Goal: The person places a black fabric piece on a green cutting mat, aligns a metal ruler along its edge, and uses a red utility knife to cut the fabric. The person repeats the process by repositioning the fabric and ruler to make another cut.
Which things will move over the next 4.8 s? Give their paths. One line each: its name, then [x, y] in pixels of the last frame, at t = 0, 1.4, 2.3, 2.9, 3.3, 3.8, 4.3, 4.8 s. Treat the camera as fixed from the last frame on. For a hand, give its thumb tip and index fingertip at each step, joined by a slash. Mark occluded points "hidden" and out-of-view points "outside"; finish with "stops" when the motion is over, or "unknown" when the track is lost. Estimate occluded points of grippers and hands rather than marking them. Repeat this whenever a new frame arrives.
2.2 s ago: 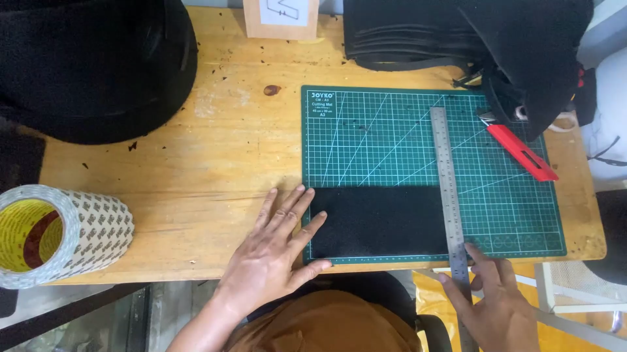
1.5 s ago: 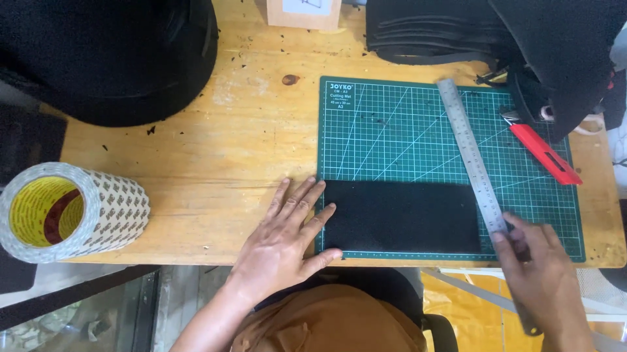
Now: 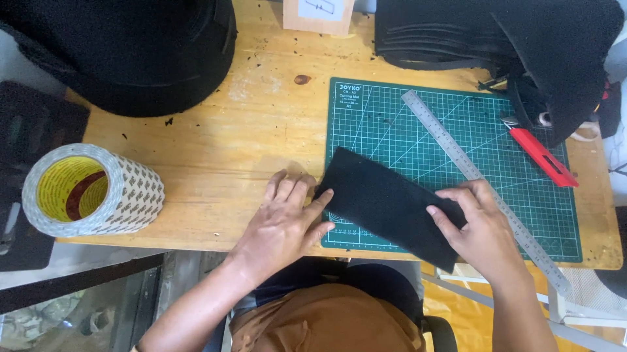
black rectangular fabric piece: [392, 207] [359, 163] [357, 163] stops
left hand: [333, 227]/[330, 193] [351, 164]/[359, 126] [342, 154]/[348, 115] [340, 165]/[348, 116] stops
right hand: [432, 213]/[438, 195] [370, 241]/[339, 232] [348, 256]/[329, 234] stops

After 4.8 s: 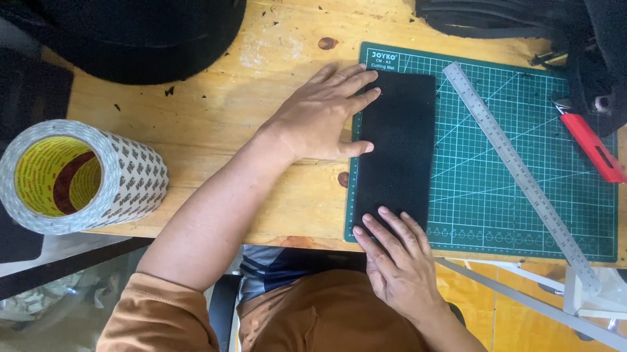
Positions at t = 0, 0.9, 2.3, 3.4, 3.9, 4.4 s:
left hand: [372, 149]/[380, 90] [373, 146]/[378, 87] [376, 146]/[379, 94] [405, 147]/[405, 102] [416, 147]/[407, 97] [421, 152]/[422, 103]

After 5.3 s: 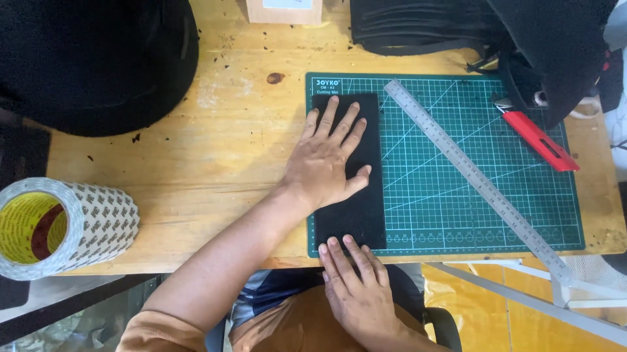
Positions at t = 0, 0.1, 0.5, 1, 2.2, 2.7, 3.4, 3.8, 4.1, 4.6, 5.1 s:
metal ruler: [476, 179] [476, 179] [476, 179] [476, 179] [472, 178] [476, 181] [476, 181] [476, 181] [474, 177] [469, 185] [407, 185]
right hand: [327, 273]/[320, 248] [327, 273]/[321, 247] [327, 273]/[321, 247] [323, 274]/[322, 245] [516, 257]/[530, 234] [416, 266]/[401, 241] [397, 260]/[366, 237] [397, 259]/[383, 237] [506, 247]/[537, 226] [490, 274]/[509, 237] [422, 291]/[431, 249]

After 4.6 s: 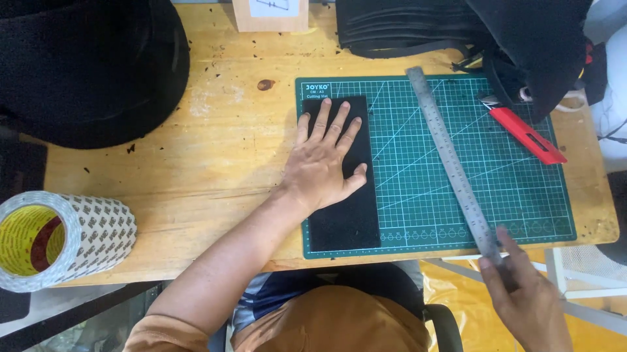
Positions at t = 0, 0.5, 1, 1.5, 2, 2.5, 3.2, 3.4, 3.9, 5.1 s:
metal ruler: [459, 181] [398, 183] [372, 185] [370, 183] [370, 186] [368, 187] [364, 193] [363, 194] [355, 193] [354, 190]
right hand: [484, 267]/[501, 230] [415, 286]/[423, 245] [384, 274]/[389, 237] [382, 275]/[389, 237] [377, 277]/[386, 238] [369, 279]/[384, 235] [372, 291]/[379, 250] [369, 298]/[378, 272] [362, 305]/[368, 271] [365, 295]/[374, 267]

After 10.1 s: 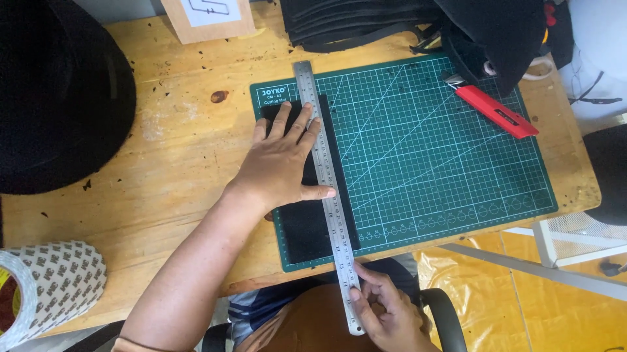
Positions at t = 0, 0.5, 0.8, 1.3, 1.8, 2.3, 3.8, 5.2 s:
metal ruler: [329, 194] [328, 193] [328, 192] [328, 192] [329, 195] [331, 195] [331, 196] [334, 205]
red utility knife: [493, 110] [493, 110] [493, 110] [493, 110] [493, 110] [493, 110] [493, 110] [386, 147]
left hand: [335, 195]/[319, 119] [334, 196]/[319, 119] [334, 195]/[319, 119] [335, 196]/[320, 119] [335, 197]/[319, 119] [336, 196]/[320, 119] [339, 210]/[322, 134] [338, 212]/[320, 137]
right hand: [355, 298]/[358, 263] [354, 298]/[356, 267] [354, 298]/[356, 266] [355, 299]/[357, 266] [356, 300]/[355, 267] [346, 274]/[331, 245] [350, 268]/[332, 251] [378, 170]/[390, 142]

